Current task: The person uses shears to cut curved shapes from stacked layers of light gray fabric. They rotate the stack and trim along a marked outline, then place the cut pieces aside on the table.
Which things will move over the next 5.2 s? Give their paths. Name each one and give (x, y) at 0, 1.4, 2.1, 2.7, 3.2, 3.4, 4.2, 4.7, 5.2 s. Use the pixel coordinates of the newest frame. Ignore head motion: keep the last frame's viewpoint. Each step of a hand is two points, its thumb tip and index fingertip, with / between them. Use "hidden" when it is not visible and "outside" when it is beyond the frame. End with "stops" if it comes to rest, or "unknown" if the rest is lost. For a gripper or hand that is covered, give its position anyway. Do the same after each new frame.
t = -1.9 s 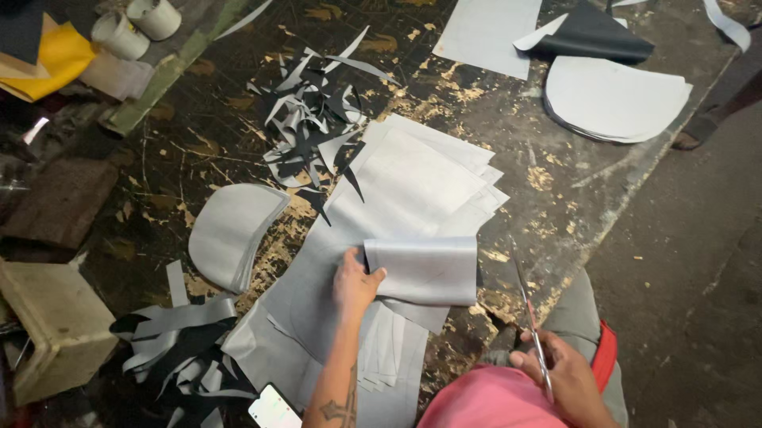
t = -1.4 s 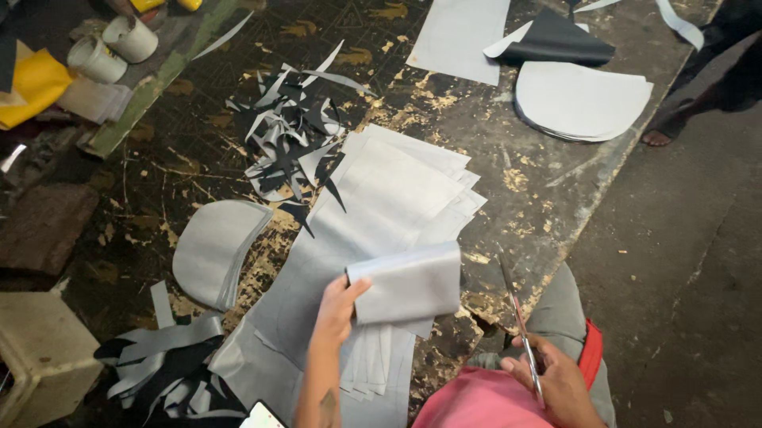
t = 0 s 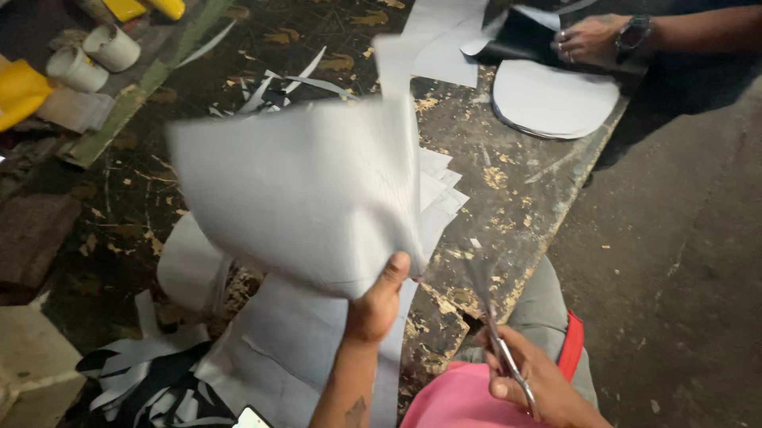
metal shears: (495, 335) (481, 318) (491, 305) (491, 303) (488, 305) (488, 304) (504, 300) (496, 297) (495, 298)
light gray fabric piece with marked outline: (312, 196) (404, 241) (431, 236) (436, 239) (431, 242) (430, 240) (429, 255) (416, 253) (407, 253)
left hand: (397, 252)/(400, 226) (447, 267)/(444, 253) (472, 294)/(473, 277) (470, 300)/(464, 284) (455, 307)/(450, 280) (454, 309)/(449, 287) (436, 312)/(433, 281) (414, 313)/(407, 282) (402, 312)/(400, 280)
right hand: (489, 386)/(481, 341) (482, 392)/(475, 341) (499, 389)/(479, 328) (490, 383)/(480, 336) (477, 384)/(483, 341) (476, 384)/(483, 340) (509, 384)/(489, 323) (486, 381)/(484, 329) (477, 380)/(484, 335)

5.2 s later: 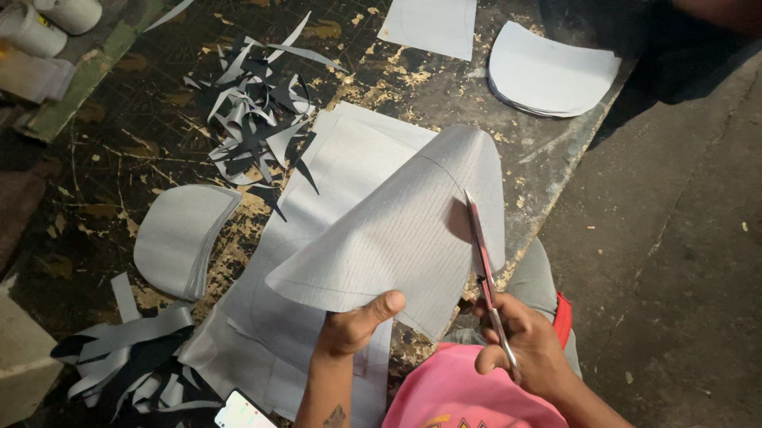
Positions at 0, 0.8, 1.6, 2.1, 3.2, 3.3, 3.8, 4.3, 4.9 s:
light gray fabric piece with marked outline: (399, 235) (392, 251) (359, 247) (343, 228) (362, 238) (361, 241) (359, 240) (386, 246) (375, 246)
left hand: (395, 297)/(391, 263) (393, 306)/(387, 265) (345, 299)/(338, 254) (317, 286)/(305, 221) (342, 294)/(341, 253) (340, 295)/(338, 248) (339, 301)/(339, 253) (351, 316)/(349, 261) (336, 315)/(333, 258)
right hand: (469, 362)/(476, 317) (493, 365)/(478, 307) (465, 363)/(472, 314) (470, 366)/(475, 315) (468, 367)/(476, 315) (467, 364)/(475, 315) (475, 373)/(475, 316) (490, 378)/(473, 311) (469, 370)/(475, 320)

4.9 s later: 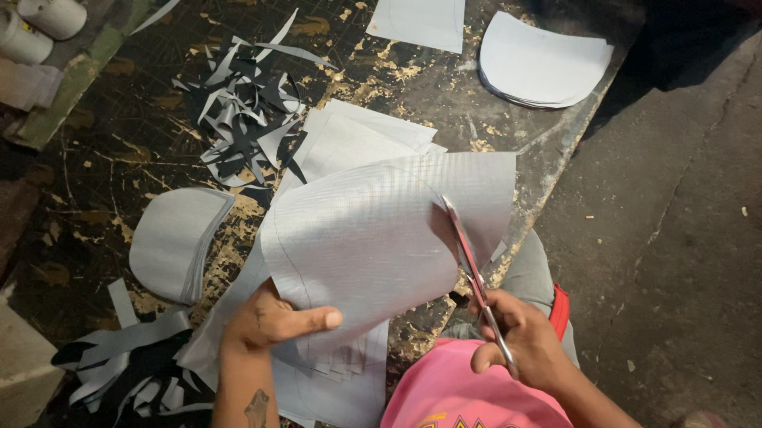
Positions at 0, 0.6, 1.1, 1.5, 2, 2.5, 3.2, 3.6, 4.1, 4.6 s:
metal shears: (476, 283) (482, 290) (474, 289) (466, 292) (464, 294) (475, 288) (465, 294) (464, 295) (476, 294) (470, 294)
light gray fabric piece with marked outline: (369, 244) (383, 255) (362, 250) (346, 238) (346, 217) (381, 271) (363, 266) (360, 273) (388, 289) (373, 292)
left hand: (331, 314)/(328, 257) (344, 279)/(342, 244) (329, 282)/(328, 243) (310, 274)/(311, 230) (308, 229)/(297, 231) (338, 236)/(296, 246) (325, 224)/(293, 223) (328, 217)/(313, 209) (373, 240)/(365, 238) (366, 241)/(360, 239)
right hand: (466, 365)/(472, 315) (491, 383)/(471, 309) (471, 379)/(469, 316) (467, 377)/(469, 324) (465, 377)/(468, 327) (474, 386)/(466, 317) (464, 380)/(466, 325) (463, 379)/(468, 329) (486, 383)/(468, 314) (466, 381)/(472, 323)

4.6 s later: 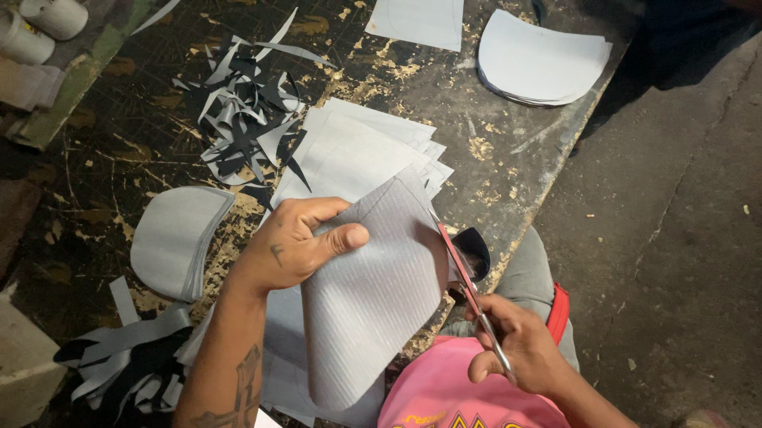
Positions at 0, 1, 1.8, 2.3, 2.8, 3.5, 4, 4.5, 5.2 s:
metal shears: (468, 291) (470, 291) (475, 286) (491, 288) (474, 305) (475, 312) (475, 310) (473, 309) (476, 304)
light gray fabric piece with marked outline: (371, 288) (382, 317) (382, 290) (345, 244) (353, 249) (391, 241) (384, 245) stops
left hand: (364, 236)/(359, 235) (393, 275)/(386, 273) (363, 246)/(374, 234) (344, 297)/(352, 291) (370, 306)/(369, 297) (423, 272)/(426, 268) (433, 271)/(439, 262) (437, 277)/(445, 275) (439, 269)/(440, 278)
right hand: (464, 377)/(470, 320) (489, 387)/(467, 318) (470, 371)/(473, 322) (481, 354)/(486, 322) (474, 374)/(476, 339) (477, 390)/(474, 333) (472, 391)/(470, 329) (473, 391)/(471, 331) (471, 384)/(477, 337)

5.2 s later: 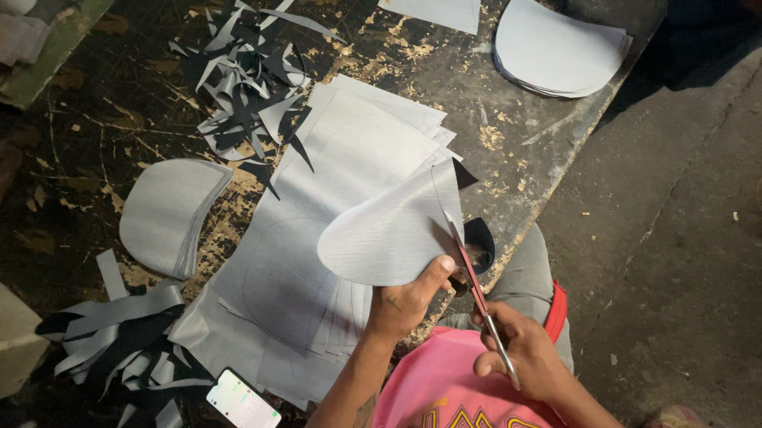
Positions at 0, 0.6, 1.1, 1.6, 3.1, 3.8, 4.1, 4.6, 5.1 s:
metal shears: (476, 291) (493, 296) (503, 295) (499, 293) (509, 296) (503, 289) (504, 285) (507, 286) (511, 280)
light gray fabric piece with marked outline: (391, 232) (396, 231) (413, 244) (410, 249) (427, 259) (428, 268) (432, 268) (435, 264) (441, 280)
left hand: (449, 256)/(448, 265) (360, 252)/(367, 236) (397, 283)/(402, 273) (396, 287)/(401, 283) (405, 318)/(407, 286) (416, 329)/(413, 307) (422, 330)/(421, 305) (417, 330)/(418, 304) (429, 334)/(426, 302)
right hand: (468, 370)/(475, 324) (496, 382)/(489, 328) (500, 386)/(489, 305) (488, 372)/(489, 320) (514, 383)/(493, 309) (503, 371)/(489, 310) (495, 365)/(488, 311) (496, 365)/(493, 320) (519, 376)/(491, 295)

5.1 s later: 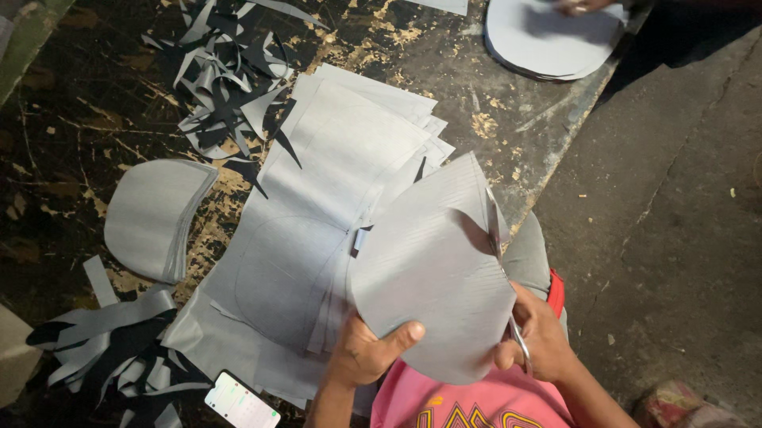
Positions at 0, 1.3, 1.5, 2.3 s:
metal shears: (501, 267) (493, 251) (491, 245) (500, 267)
light gray fabric piece with marked outline: (431, 271) (431, 273) (431, 273) (442, 283)
left hand: (420, 327)/(416, 293) (424, 327)/(422, 314) (423, 327)/(419, 314) (424, 341)/(416, 327)
right hand: (511, 364)/(482, 282) (489, 346)/(476, 291) (487, 344)/(477, 295) (490, 339)/(488, 284)

